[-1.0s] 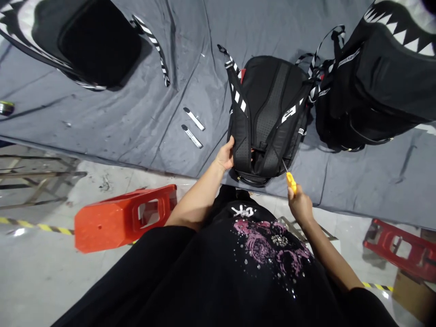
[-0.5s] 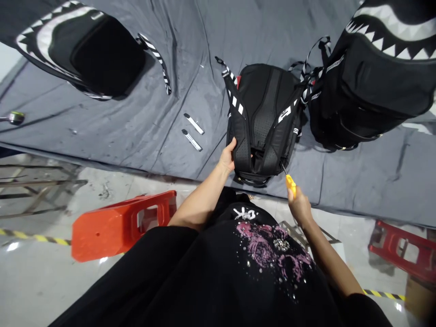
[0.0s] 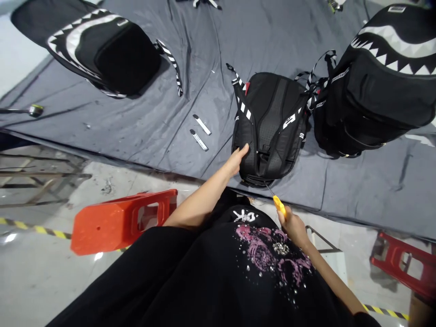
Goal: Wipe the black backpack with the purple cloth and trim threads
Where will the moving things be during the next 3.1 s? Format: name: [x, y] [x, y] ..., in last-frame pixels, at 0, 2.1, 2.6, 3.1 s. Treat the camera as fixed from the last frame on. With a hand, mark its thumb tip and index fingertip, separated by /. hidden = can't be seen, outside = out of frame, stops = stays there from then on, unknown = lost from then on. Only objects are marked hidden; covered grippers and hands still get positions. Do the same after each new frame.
yellow-handled scissors: [279, 205] [292, 185] [290, 167] [287, 145]
short black-and-white strap piece: [199, 140] [197, 137] [205, 122] hidden
right hand: [278, 210]/[280, 210] [289, 193]/[285, 193] unknown

